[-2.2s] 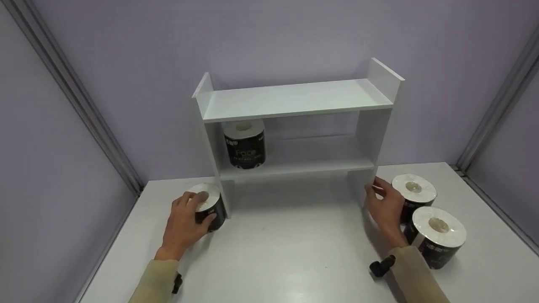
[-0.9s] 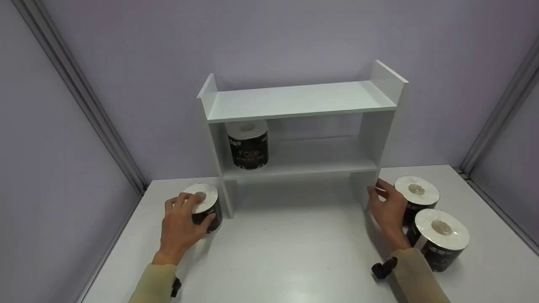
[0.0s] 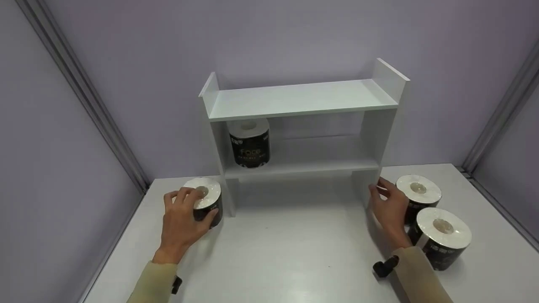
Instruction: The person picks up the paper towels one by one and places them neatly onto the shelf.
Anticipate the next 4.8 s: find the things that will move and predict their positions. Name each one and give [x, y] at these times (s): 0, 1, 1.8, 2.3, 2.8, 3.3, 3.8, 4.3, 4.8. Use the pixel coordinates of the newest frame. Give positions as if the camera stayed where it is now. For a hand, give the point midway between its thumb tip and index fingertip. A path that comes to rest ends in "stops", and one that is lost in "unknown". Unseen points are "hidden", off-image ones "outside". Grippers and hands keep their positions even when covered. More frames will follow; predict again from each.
paper roll in black wrapper: [205, 202] [205, 202] [206, 201] [207, 199] [211, 197] [217, 195] [221, 194] [224, 189] [227, 184]
left hand: [213, 200] [213, 200] [213, 199] [214, 198] [219, 196] [225, 194] [229, 193] [232, 187] [235, 183]

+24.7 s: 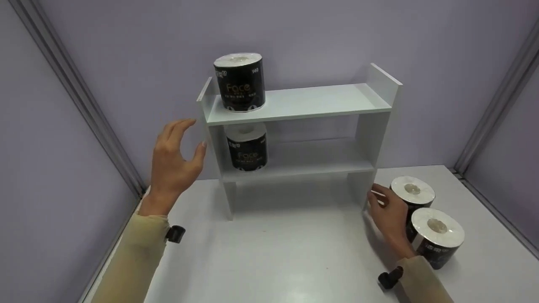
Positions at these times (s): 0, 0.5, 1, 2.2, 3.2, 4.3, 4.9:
right hand: [371, 188] [370, 192] [370, 195] [372, 206] [374, 213] [388, 217] [397, 218]

